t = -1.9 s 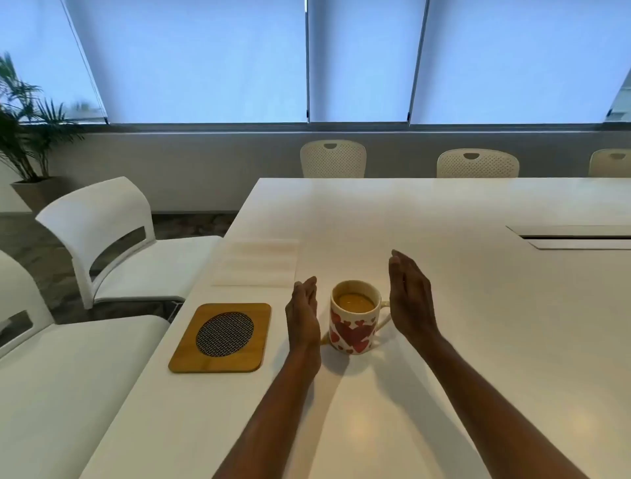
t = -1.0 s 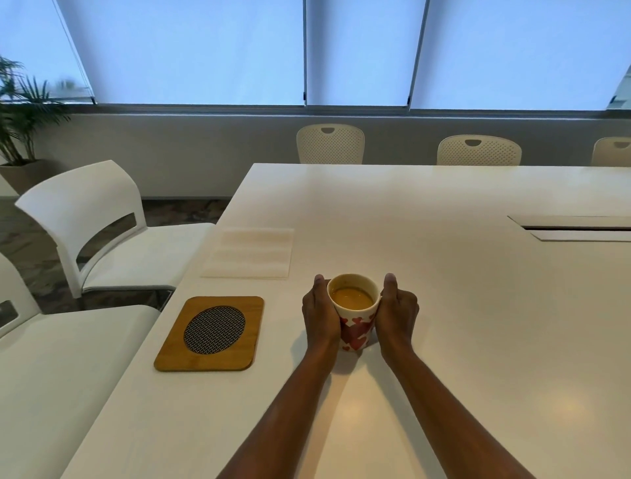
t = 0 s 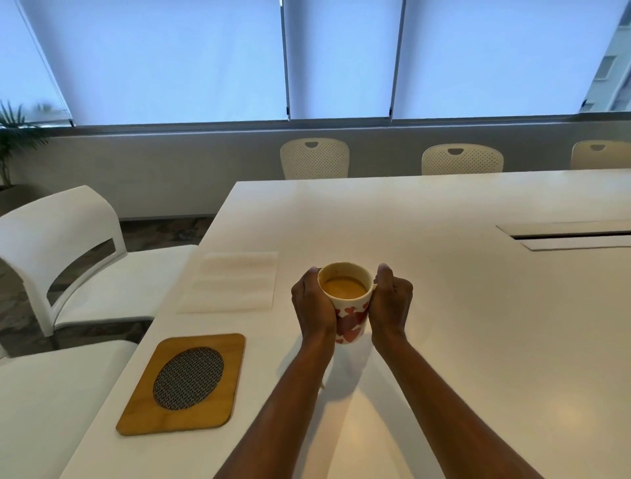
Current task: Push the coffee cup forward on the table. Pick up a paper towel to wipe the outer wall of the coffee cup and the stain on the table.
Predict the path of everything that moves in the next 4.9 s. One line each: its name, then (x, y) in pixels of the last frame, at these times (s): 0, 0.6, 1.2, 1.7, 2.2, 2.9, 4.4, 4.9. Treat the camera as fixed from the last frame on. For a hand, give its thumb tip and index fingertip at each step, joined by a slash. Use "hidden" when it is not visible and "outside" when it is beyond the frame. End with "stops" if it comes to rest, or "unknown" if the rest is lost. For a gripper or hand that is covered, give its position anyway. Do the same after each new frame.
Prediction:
white coffee mug with red hearts: (347, 302) (347, 259) (345, 262) (347, 266) (339, 265) stops
white paper towel: (231, 281) (231, 281) (231, 281) (231, 281) (231, 281) (238, 279) (246, 217) (265, 233)
left hand: (313, 272)/(314, 268) (322, 235)/(323, 238) (321, 241)/(323, 243) (322, 243)/(324, 245) (302, 250)/(302, 244) (241, 308)/(242, 293) (206, 198)/(209, 197) (222, 207)/(223, 196)
right hand: (388, 264)/(367, 286) (380, 231)/(367, 253) (376, 235)/(365, 257) (379, 240)/(365, 260) (366, 224)/(367, 229) (262, 304)/(259, 300) (259, 206)/(282, 178) (289, 223)/(279, 216)

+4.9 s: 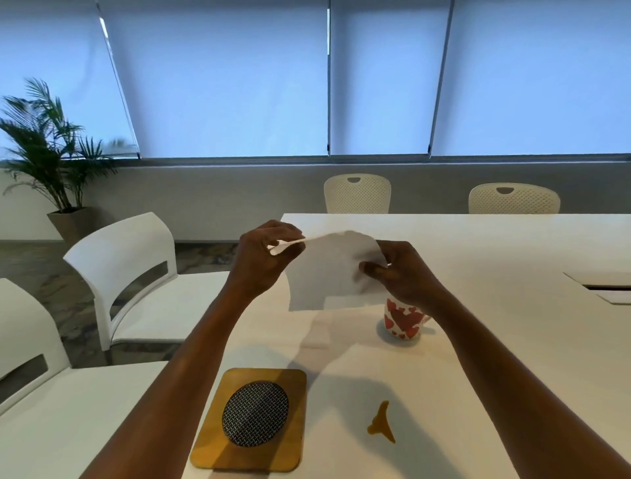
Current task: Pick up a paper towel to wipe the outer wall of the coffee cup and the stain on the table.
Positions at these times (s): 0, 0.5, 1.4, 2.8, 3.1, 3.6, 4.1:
white paper towel: (332, 271) (349, 311) (360, 338) (363, 314) (366, 310) (374, 280) (350, 296)
left hand: (302, 245)/(302, 235) (309, 299)/(314, 282) (325, 305)/(334, 290) (343, 314)/(354, 302) (351, 308)/(358, 295) (401, 301)/(374, 253) (349, 295)/(352, 288)
right hand: (362, 263)/(352, 256) (399, 312)/(387, 297) (449, 236)/(400, 248) (383, 288)/(373, 295) (375, 296)/(373, 287) (368, 258)/(372, 263) (448, 266)/(436, 284)

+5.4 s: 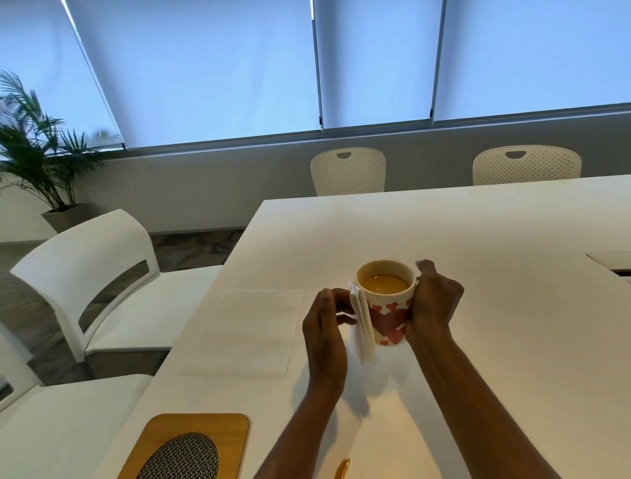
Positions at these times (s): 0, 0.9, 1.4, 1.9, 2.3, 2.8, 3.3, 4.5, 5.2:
white paper towel: (363, 321) hidden hidden (366, 330) (384, 323) (376, 324) (359, 336) (375, 337) (349, 322)
left hand: (330, 292)/(352, 298) (338, 266)/(341, 257) (356, 268)/(374, 278) (354, 297)/(371, 293) (355, 301)/(368, 295) (348, 304)/(360, 299) (357, 296)/(374, 296) (346, 301)/(359, 297) (370, 283)/(382, 290)
right hand: (423, 259)/(412, 275) (418, 248)/(404, 261) (420, 252)/(408, 264) (429, 250)/(417, 263) (447, 246)/(432, 260) (429, 251)/(413, 263) (421, 255)/(408, 265) (434, 248)/(419, 266) (425, 249)/(411, 263)

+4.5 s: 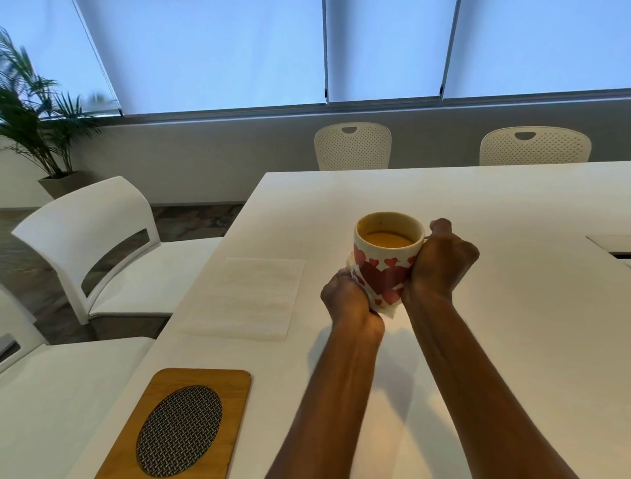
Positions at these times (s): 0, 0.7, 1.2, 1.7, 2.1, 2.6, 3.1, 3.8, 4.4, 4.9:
white paper towel: (376, 304) (350, 289) (378, 306) (382, 309) (370, 322) (343, 304) (347, 300) (354, 295) (368, 303) (350, 261)
left hand: (348, 270)/(362, 266) (373, 253)/(385, 260) (358, 271)/(376, 264) (361, 283)/(364, 287) (341, 291)/(350, 295) (317, 280)/(324, 282) (325, 242)/(338, 243) (344, 261)/(362, 262) (331, 264)/(344, 268) (319, 230)/(334, 235)
right hand: (439, 220)/(424, 235) (430, 220)/(416, 233) (443, 217)/(428, 232) (440, 216)/(424, 229) (424, 219)/(408, 234) (418, 221)/(405, 236) (424, 220)/(409, 233) (429, 223)/(416, 237) (438, 215)/(425, 228) (438, 217)/(424, 229)

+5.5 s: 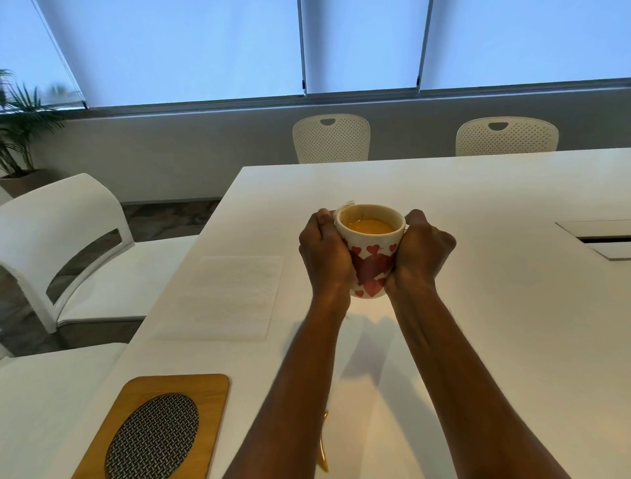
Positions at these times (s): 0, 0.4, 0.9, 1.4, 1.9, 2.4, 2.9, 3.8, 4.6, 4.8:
white coffee mug with red hearts: (370, 251) (377, 253) (387, 248) (389, 248) (385, 248) (383, 244) (384, 246) (363, 295) (360, 298) (359, 301)
white paper towel: (344, 208) (322, 247) (318, 292) (323, 326) (328, 293) (347, 304) (364, 335) (234, 288) (233, 301) (239, 315)
left hand: (320, 211)/(339, 212) (308, 235)/(317, 242) (370, 295)/(366, 276) (368, 353)/(377, 323) (371, 300)/(369, 292) (391, 321)/(394, 297) (355, 334)/(373, 321) (212, 260)/(233, 260) (208, 277)/(223, 270) (213, 294)/(231, 279)
right hand: (411, 214)/(399, 226) (420, 217)/(409, 227) (429, 214)/(418, 222) (431, 211)/(420, 219) (426, 210)/(418, 219) (425, 207)/(416, 216) (425, 208)/(416, 218) (393, 264)/(383, 274) (388, 268)/(376, 277) (410, 260)/(400, 273)

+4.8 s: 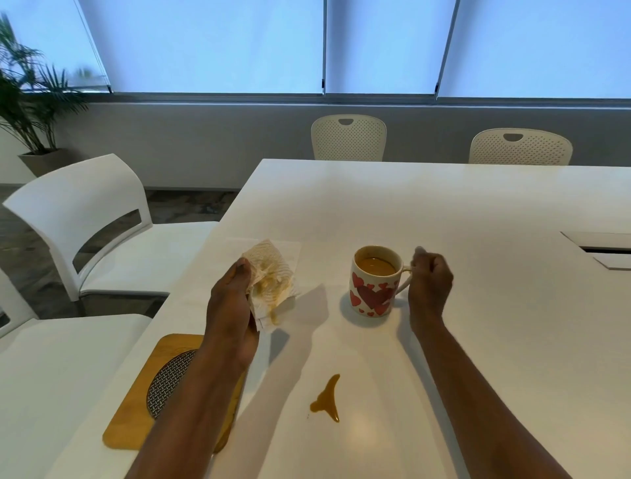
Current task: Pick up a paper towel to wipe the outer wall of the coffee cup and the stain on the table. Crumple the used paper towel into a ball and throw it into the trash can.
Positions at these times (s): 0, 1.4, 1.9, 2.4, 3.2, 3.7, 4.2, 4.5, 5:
white paper towel: (269, 283) (305, 412) (297, 403) (309, 397) (365, 354) (271, 365) (88, 424) outside outside
left hand: (249, 262)/(263, 252) (246, 335)/(256, 320) (271, 358)/(282, 342) (270, 359)/(282, 346) (261, 369)/(279, 348) (259, 384)/(244, 351) (102, 395)/(97, 379) outside outside
right hand: (422, 250)/(411, 262) (299, 436)/(302, 373) (296, 451)/(298, 384) (331, 427)/(301, 378) (378, 351)/(368, 332) (283, 355)/(275, 337) (88, 466)/(74, 407) outside outside

